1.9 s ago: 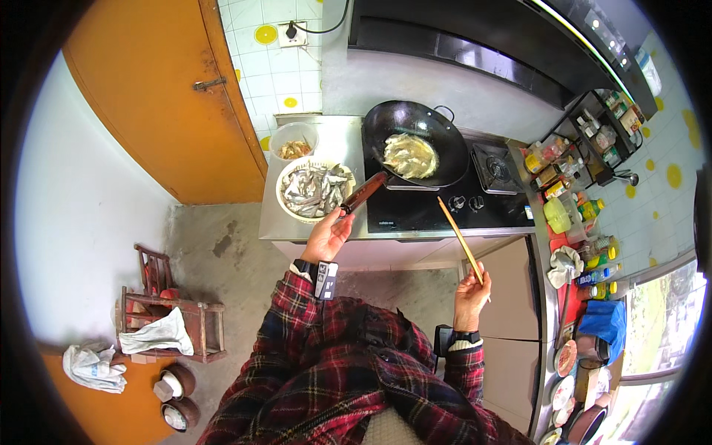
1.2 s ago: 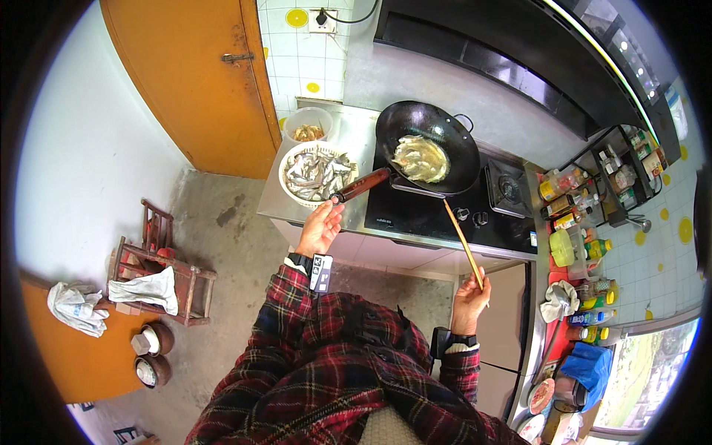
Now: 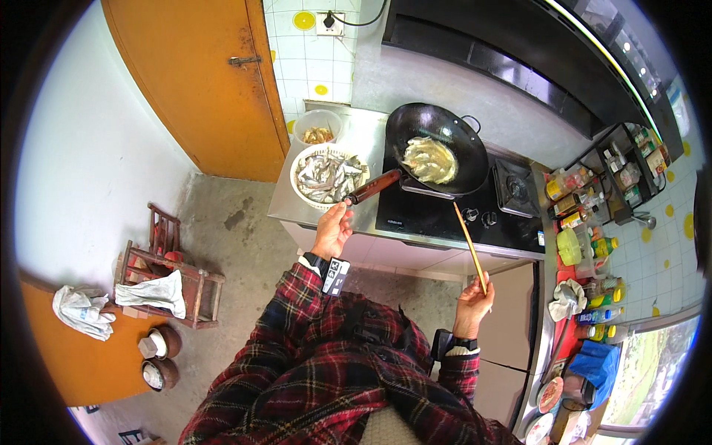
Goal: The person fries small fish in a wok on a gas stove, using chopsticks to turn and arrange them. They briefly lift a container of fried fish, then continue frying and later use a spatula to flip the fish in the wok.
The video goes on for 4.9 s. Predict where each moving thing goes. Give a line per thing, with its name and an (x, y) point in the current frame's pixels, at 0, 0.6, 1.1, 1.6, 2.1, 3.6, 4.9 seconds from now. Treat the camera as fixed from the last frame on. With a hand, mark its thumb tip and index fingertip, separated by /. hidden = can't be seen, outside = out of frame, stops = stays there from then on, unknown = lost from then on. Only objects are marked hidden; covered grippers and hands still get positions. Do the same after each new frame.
pair of wooden chopsticks: (473, 251) (472, 251) (480, 258) (485, 267) (486, 265) (473, 255) (473, 292)
left hand: (343, 203)/(348, 203) (343, 203)/(349, 203) (365, 188)/(366, 196) (384, 214)/(369, 213) (391, 222)/(378, 220) (297, 232)/(302, 234) (313, 146)/(315, 155)
right hand: (492, 281)/(486, 272) (493, 282)/(487, 272) (499, 288)/(492, 278) (503, 297)/(498, 287) (505, 295)/(499, 284) (493, 287)/(486, 278) (477, 332)/(477, 319)

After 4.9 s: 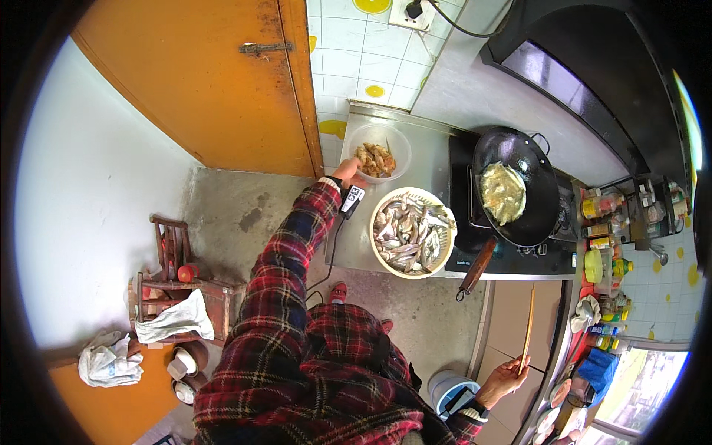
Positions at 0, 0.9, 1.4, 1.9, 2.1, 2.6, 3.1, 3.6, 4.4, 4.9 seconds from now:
pair of wooden chopsticks: (527, 332) (465, 325) (465, 356) (470, 342) (473, 344) (481, 346) stops
clear plastic container of fried fish: (378, 154) (335, 317) (380, 337) (395, 330) (405, 326) (421, 322) (431, 323) (434, 317) (430, 310) (420, 297)
left hand: (361, 159)/(360, 166) (301, 319)/(295, 285) (347, 336)/(344, 302) (369, 337)/(355, 294) (378, 336)/(359, 287) (394, 328)/(382, 280) (407, 335)/(390, 276) (413, 335)/(393, 275) (403, 322)/(387, 275) (390, 309)/(376, 265)
right hand: (528, 367)/(528, 355) (526, 331)/(507, 328) (506, 357)/(490, 353) (521, 349)/(503, 343) (518, 346)/(500, 342) (525, 356)/(509, 349) (520, 353)/(502, 346) (530, 351)/(506, 345) (529, 349)/(509, 344) (523, 348)/(508, 342)

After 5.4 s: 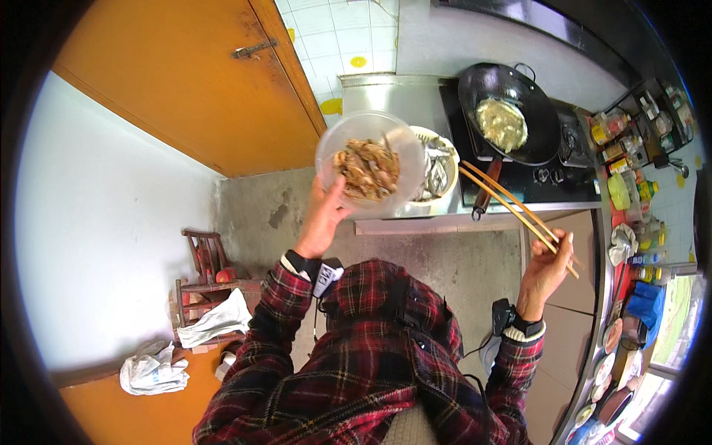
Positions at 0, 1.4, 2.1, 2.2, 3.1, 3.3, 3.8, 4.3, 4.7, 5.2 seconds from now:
pair of wooden chopsticks: (518, 216) (554, 251) (582, 247) (582, 246) (584, 244) (586, 233) (592, 215) (589, 217) (591, 224) (591, 223)
clear plastic container of fried fish: (369, 164) (371, 117) stops
left hand: (337, 180)/(338, 165) (319, 195)/(328, 196) (460, 224)/(459, 225) (465, 209)/(458, 212) (492, 207)/(487, 208) (494, 209)/(489, 209) (490, 213)/(485, 210) (487, 209)/(484, 207) (489, 204)/(485, 206) (482, 191)/(477, 196)
right hand: (573, 238)/(557, 231) (582, 284)/(572, 271) (605, 270)/(598, 263) (605, 269)/(598, 262) (608, 267)/(601, 260) (612, 255)/(604, 247) (619, 235)/(611, 226) (615, 239)/(607, 231) (616, 249)/(609, 240) (615, 247)/(608, 238)

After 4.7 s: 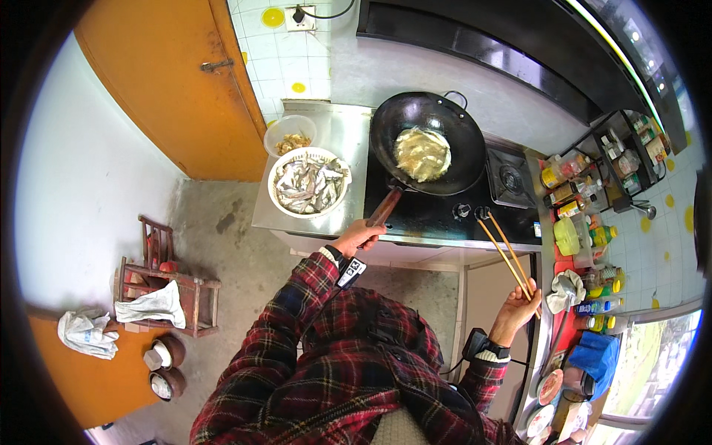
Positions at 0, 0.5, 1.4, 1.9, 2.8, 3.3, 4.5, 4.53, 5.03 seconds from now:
pair of wooden chopsticks: (510, 263) (508, 261) (504, 251) (500, 246) (495, 217) (471, 194) (478, 197) (479, 197) (498, 202)
left hand: (385, 229)/(384, 232) (371, 213)/(370, 219) (357, 206)/(355, 214) (340, 202)/(352, 206) (340, 201)/(349, 205) (341, 202)/(349, 205) (387, 227)/(380, 227) (387, 227)/(380, 228) (382, 227)/(375, 228)
right hand: (541, 291)/(532, 281) (538, 288)/(529, 278) (535, 279)/(525, 269) (532, 273)/(522, 264) (533, 236)/(517, 225) (494, 192)/(482, 192) (504, 201)/(492, 198) (505, 202)/(493, 199) (525, 213)/(513, 207)

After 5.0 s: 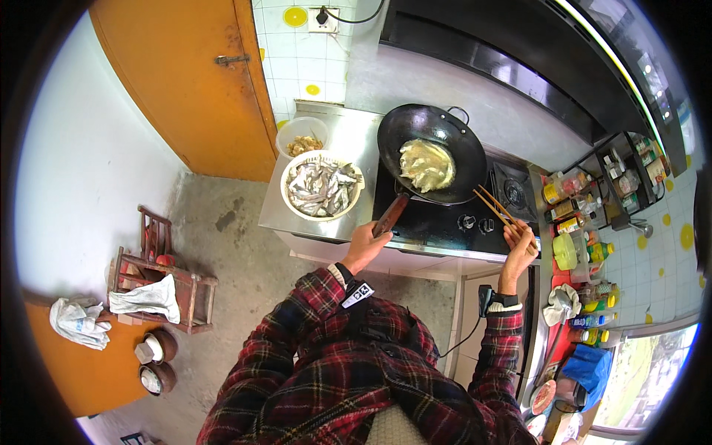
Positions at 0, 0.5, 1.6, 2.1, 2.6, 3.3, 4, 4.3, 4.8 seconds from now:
pair of wooden chopsticks: (504, 216) (511, 219) (516, 218) (512, 224) (519, 233) (513, 227) (506, 225) (498, 218) (492, 213)
left hand: (391, 234)/(384, 235) (393, 233)/(388, 232) (396, 234)/(388, 240) (396, 232)/(389, 239) (390, 230)/(384, 234) (382, 223)/(376, 229) (384, 222)/(381, 227) (374, 223)/(380, 229) (371, 223)/(378, 229)
right hand: (530, 228)/(518, 221) (537, 231)/(524, 224) (543, 237)/(532, 228) (539, 242)/(527, 234) (544, 249)/(533, 240) (540, 246)/(528, 238) (535, 241)/(523, 233) (528, 234)/(516, 227) (519, 223)/(508, 217)

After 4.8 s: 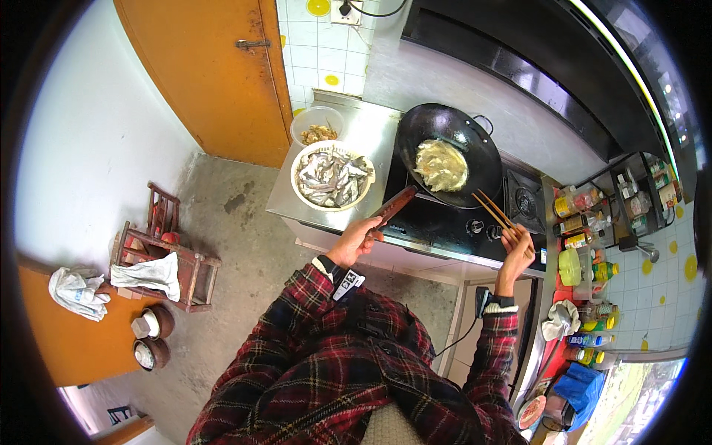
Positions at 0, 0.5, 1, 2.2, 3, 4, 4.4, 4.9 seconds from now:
pair of wooden chopsticks: (501, 219) (483, 200) (483, 195) (488, 183) (468, 186) (468, 191) (471, 196) (479, 184)
right hand: (527, 232)/(516, 226) (501, 196)/(491, 196) (496, 189)/(488, 190) (498, 176)/(494, 179) (484, 177)/(476, 182) (484, 184)/(475, 186) (485, 188)/(477, 190) (508, 182)/(493, 184)

